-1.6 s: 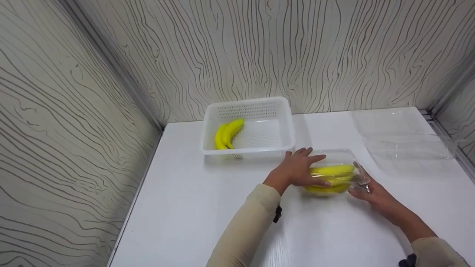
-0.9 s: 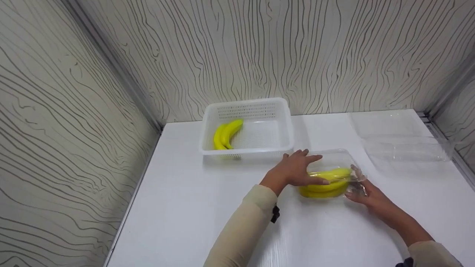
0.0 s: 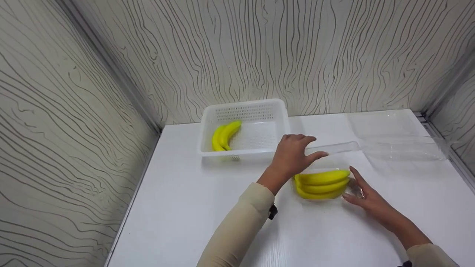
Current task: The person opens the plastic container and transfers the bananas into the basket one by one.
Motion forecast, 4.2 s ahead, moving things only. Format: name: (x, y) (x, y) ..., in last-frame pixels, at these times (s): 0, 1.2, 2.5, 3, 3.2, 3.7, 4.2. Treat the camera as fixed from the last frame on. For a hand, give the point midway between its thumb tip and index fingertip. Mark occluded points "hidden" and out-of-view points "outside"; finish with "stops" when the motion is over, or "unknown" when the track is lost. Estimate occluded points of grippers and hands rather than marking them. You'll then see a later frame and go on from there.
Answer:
left hand: (326, 155) (321, 161) (301, 140) (298, 142) (299, 142) (299, 146) (306, 154)

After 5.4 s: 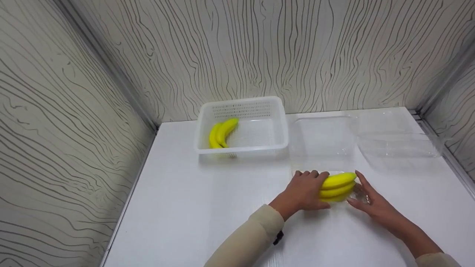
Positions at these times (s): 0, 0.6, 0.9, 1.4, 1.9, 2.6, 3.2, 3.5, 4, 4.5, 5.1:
bunch of three yellow bananas: (328, 187) (327, 187) (328, 185) (330, 174) (325, 171) (320, 166) (318, 163) (317, 162) (317, 162) (315, 160) (314, 156)
left hand: (335, 197) (334, 198) (334, 196) (335, 186) (331, 183) (325, 178) (323, 176) (323, 175) (322, 174) (320, 172) (318, 168)

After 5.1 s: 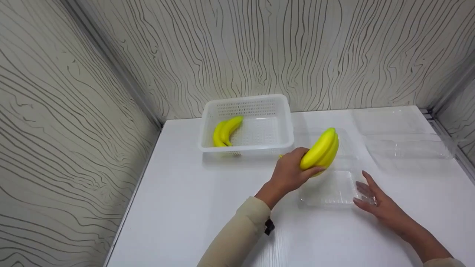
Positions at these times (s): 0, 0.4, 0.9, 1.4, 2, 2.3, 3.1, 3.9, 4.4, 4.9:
bunch of three yellow bananas: (319, 156) (317, 153) (315, 151) (313, 149) (309, 146) (306, 143) (294, 132) (284, 128) (277, 127) (276, 126)
left hand: (323, 169) (321, 166) (318, 164) (317, 163) (312, 158) (309, 156) (296, 145) (286, 140) (279, 140) (278, 138)

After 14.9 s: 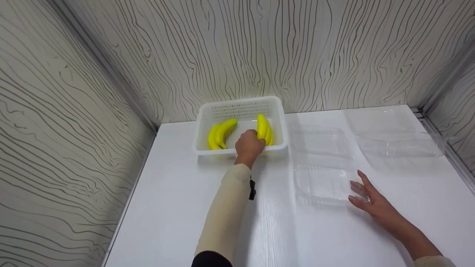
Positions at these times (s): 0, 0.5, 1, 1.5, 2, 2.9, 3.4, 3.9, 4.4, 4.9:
clear plastic clamshell container: (323, 168) (322, 168) (320, 169) (320, 168) (321, 166) (320, 162) (319, 157) (318, 154) (318, 151) (317, 148)
left hand: (265, 145) (288, 149) (301, 187) (304, 191) (305, 189) (303, 181) (303, 176) (302, 173) stops
right hand: (359, 189) (359, 188) (358, 189) (359, 189) (359, 188) (357, 182) (356, 178) (355, 173) (354, 170) (353, 166)

